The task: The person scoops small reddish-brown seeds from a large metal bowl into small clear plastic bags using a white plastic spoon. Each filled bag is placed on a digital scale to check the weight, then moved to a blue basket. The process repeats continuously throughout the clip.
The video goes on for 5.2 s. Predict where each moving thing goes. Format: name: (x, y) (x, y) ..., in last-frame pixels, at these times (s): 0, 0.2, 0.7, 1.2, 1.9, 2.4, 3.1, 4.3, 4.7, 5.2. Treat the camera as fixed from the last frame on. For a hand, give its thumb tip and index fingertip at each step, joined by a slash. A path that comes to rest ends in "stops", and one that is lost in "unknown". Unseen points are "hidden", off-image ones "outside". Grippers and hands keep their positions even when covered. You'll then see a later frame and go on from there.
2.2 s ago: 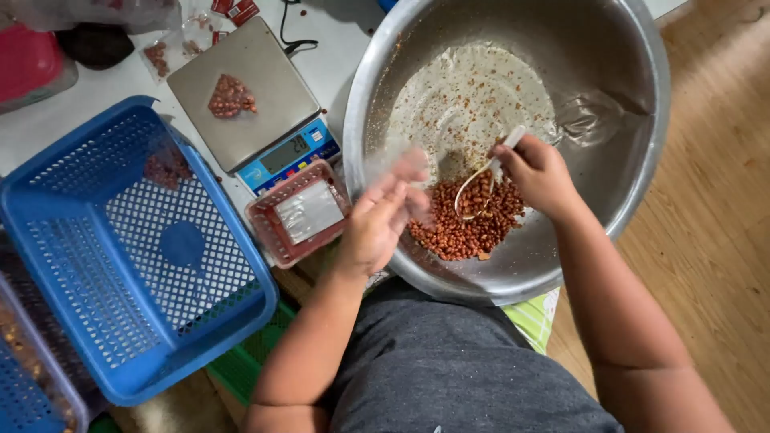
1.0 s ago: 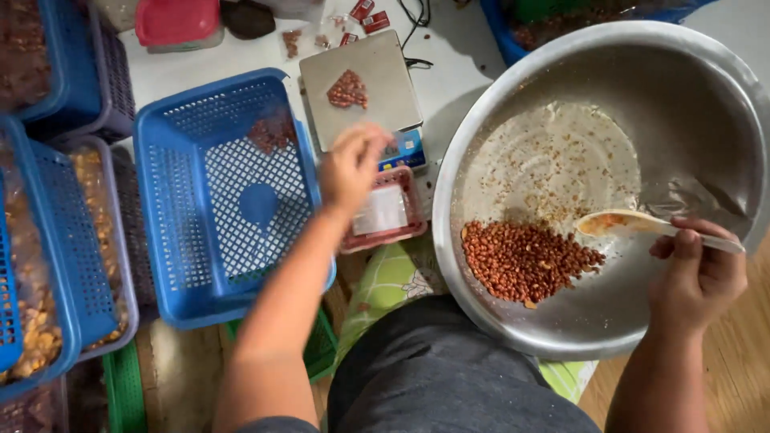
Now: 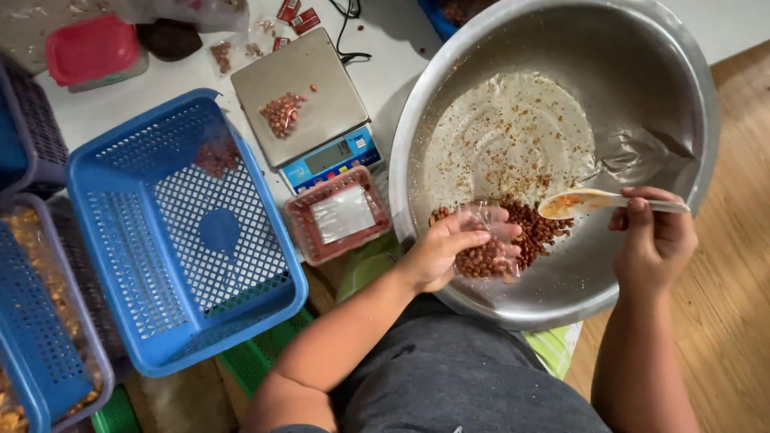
white plastic spoon: (604, 201) (604, 202) (603, 203) (605, 199) (610, 205) (593, 211) (448, 205) (572, 140) (588, 171) (554, 213)
small clear bag of seeds: (486, 242) (485, 254) (335, 179) (213, 118) hidden hidden hidden hidden hidden hidden
small clear bag of seeds: (283, 114) (283, 114) (273, 104) (217, 120) hidden hidden hidden hidden hidden hidden
small clear bag of seeds: hidden hidden hidden hidden hidden hidden (318, 194) (480, 225) (496, 220) (305, 133)
left hand: (486, 234)/(508, 216) (478, 209)/(514, 227) (288, 95)/(286, 85) (178, 110)/(180, 105) (334, 69)/(330, 55) (367, 108)/(364, 75) (311, 184)/(326, 179) (490, 238)/(485, 228) (508, 230)/(506, 200) (330, 148)/(300, 117)
right hand: (641, 196)/(632, 198) (640, 198)/(633, 199) (639, 196)/(634, 199) (645, 197)/(639, 198) (644, 199)/(637, 199) (625, 204)/(622, 204) (438, 192)/(438, 192) (601, 115)/(593, 122) (615, 185)/(599, 190) (556, 194)/(564, 198)

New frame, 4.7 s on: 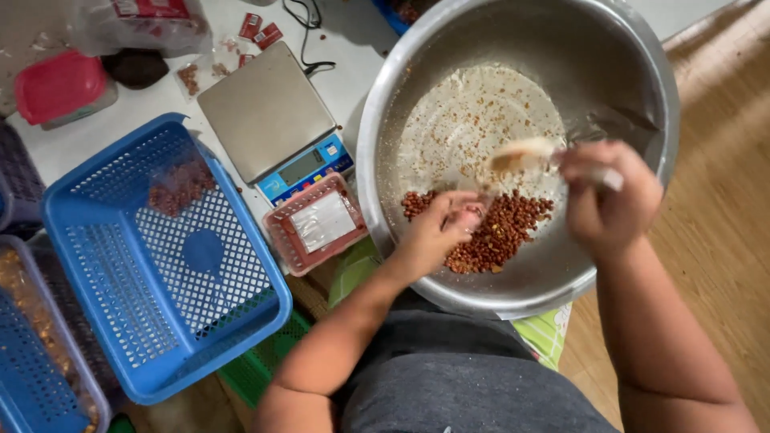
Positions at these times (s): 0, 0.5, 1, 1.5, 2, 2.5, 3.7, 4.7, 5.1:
white plastic spoon: (547, 158) (531, 200) (453, 214) (416, 186) (490, 172) (558, 166) (535, 183) (419, 182) (460, 178)
small clear bag of seeds: (466, 214) (274, 147) (262, 160) (262, 160) (262, 160) (262, 160) (169, 187) (150, 203) (150, 203)
small clear bag of seeds: hidden hidden hidden (319, 204) (451, 211) (289, 115) (243, 121) stops
left hand: (480, 223)/(476, 193) (302, 160)/(268, 132) (332, 228)/(315, 207) (314, 197)/(335, 206) (466, 227)/(463, 202) (289, 110)/(304, 110) (184, 186)/(146, 177) (291, 199)/(287, 184) (348, 224)/(337, 219)
right hand: (575, 168)/(560, 175) (530, 181)/(540, 184) (444, 192)/(454, 199) (411, 161)/(409, 172) (530, 160)/(504, 174) (593, 157)/(584, 159) (560, 164)/(558, 167) (417, 157)/(419, 166) (469, 147)/(467, 157)

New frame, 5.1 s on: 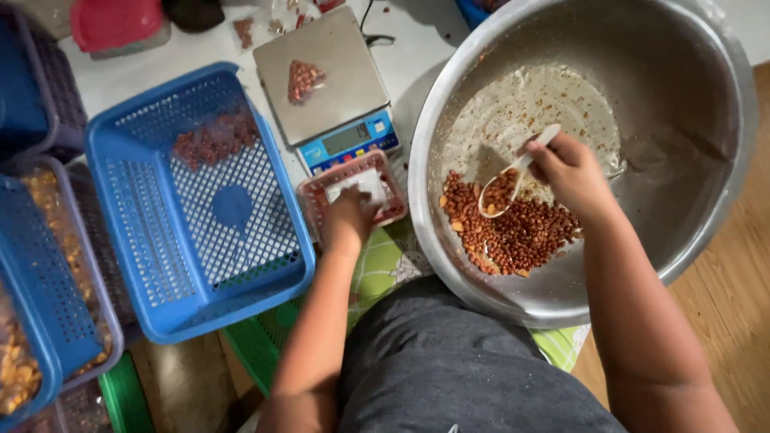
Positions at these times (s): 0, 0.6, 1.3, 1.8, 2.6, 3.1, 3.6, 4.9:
white plastic spoon: (515, 176) (589, 143) (630, 165) (625, 169) (649, 206) (759, 246) (766, 285) (502, 216)
large metal bowl: (581, 154) (581, 154) (581, 154) (581, 154) (581, 154) (661, 140) (641, 154) (581, 152)
small clear bag of seeds: (304, 81) (304, 81) (304, 81) (229, 98) (178, 162) stops
small clear bag of seeds: (351, 192) (478, 199) (344, 114) (306, 102) stops
left hand: (381, 205)/(369, 198) (485, 211)/(487, 204) (354, 118)/(364, 114) (204, 90)/(175, 83) (397, 219)/(379, 181) (440, 206)/(415, 160) (393, 209)/(355, 168) (350, 198)/(345, 186)
right hand: (531, 145)/(526, 156) (631, 120)/(617, 129) (682, 169)/(675, 168) (669, 187)/(658, 202) (681, 196)/(679, 202) outside outside (495, 193)/(496, 201)

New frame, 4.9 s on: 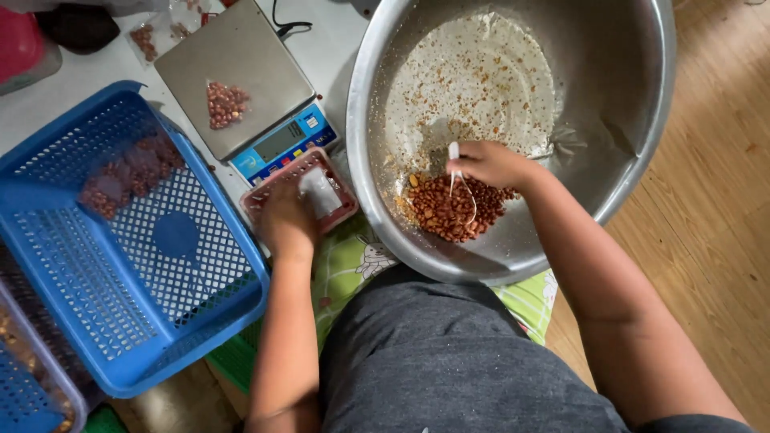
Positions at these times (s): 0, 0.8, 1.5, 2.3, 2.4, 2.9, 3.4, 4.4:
white plastic spoon: (458, 186) (514, 154) (538, 132) (579, 150) (570, 147) (549, 145) (564, 142) (559, 162)
small clear bag of seeds: (225, 103) (225, 103) (225, 103) (234, 106) (236, 109) (461, 200) (420, 210) (220, 105)
small clear bag of seeds: hidden (430, 194) (466, 195) (215, 72) (215, 72) (215, 72) (215, 72) (454, 210)
left hand: (303, 197)/(296, 186) (438, 197)/(438, 195) (482, 213)/(483, 190) (268, 109)/(230, 88) (238, 114)/(239, 109) (459, 225)/(478, 175) (407, 190)/(432, 198) (437, 185)/(440, 183)
right hand: (447, 165)/(451, 172) (546, 122)/(536, 130) (580, 105)/(571, 116) (617, 132)/(609, 141) (610, 129)/(600, 138) (590, 139)/(582, 141) (607, 138)/(603, 138) (590, 155)/(585, 158)

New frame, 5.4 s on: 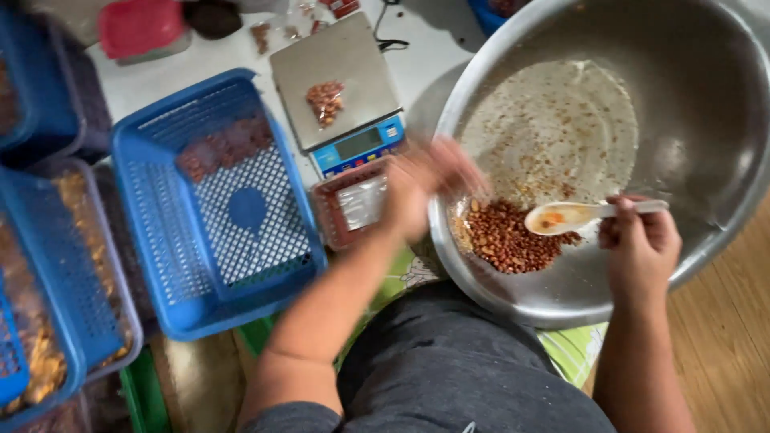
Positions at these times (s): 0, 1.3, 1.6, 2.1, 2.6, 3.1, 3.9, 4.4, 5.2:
white plastic spoon: (586, 213) (608, 215) (636, 206) (646, 210) (633, 213) (563, 207) (580, 215) (590, 211) (520, 233)
small clear bag of seeds: (325, 102) (517, 250) (527, 245) (337, 115) (318, 108) (318, 108) (329, 108) (256, 146) hidden
small clear bag of seeds: (448, 171) (308, 79) (308, 79) (308, 79) (460, 169) (517, 266) (342, 188) (259, 151) hidden
left hand: (443, 155)/(466, 182) (523, 279)/(540, 241) (534, 269)/(545, 235) (360, 113)/(352, 95) (436, 146)/(454, 147) (522, 242)/(537, 241) (355, 106)/(349, 89) (231, 139)/(253, 131) (371, 213)/(366, 193)
right hand: (625, 201)/(618, 205) (649, 213)/(639, 210) (686, 201)/(676, 205) (696, 206)/(687, 209) (682, 207)/(671, 211) (605, 199)/(595, 196) (614, 205)/(607, 207) (624, 201)/(614, 205) (516, 215)/(520, 216)

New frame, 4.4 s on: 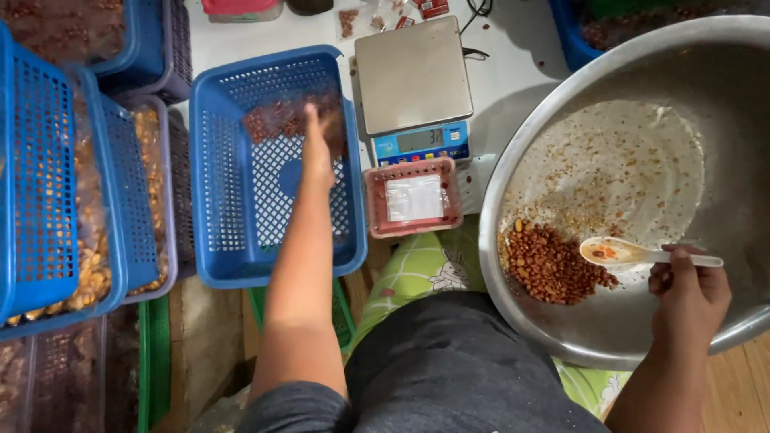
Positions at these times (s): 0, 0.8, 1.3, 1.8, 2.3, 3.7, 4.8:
white plastic spoon: (641, 255) (560, 262) (552, 235) (708, 216) (653, 219) (588, 260) (614, 233)
small clear bag of seeds: hidden hidden (450, 154) (588, 247) (560, 211) (437, 107) (437, 107)
left hand: (308, 107)/(325, 106) (412, 210)/(411, 190) (430, 155)/(446, 147) (572, 265)/(576, 250) (529, 191)/(545, 201) (416, 198)/(410, 185) (499, 186)/(514, 208)
right hand: (681, 252)/(669, 254) (562, 243)/(563, 245) (565, 211)/(560, 221) (751, 214)/(733, 214) (685, 212)/(677, 213) (589, 239)/(596, 251) (652, 213)/(642, 216)

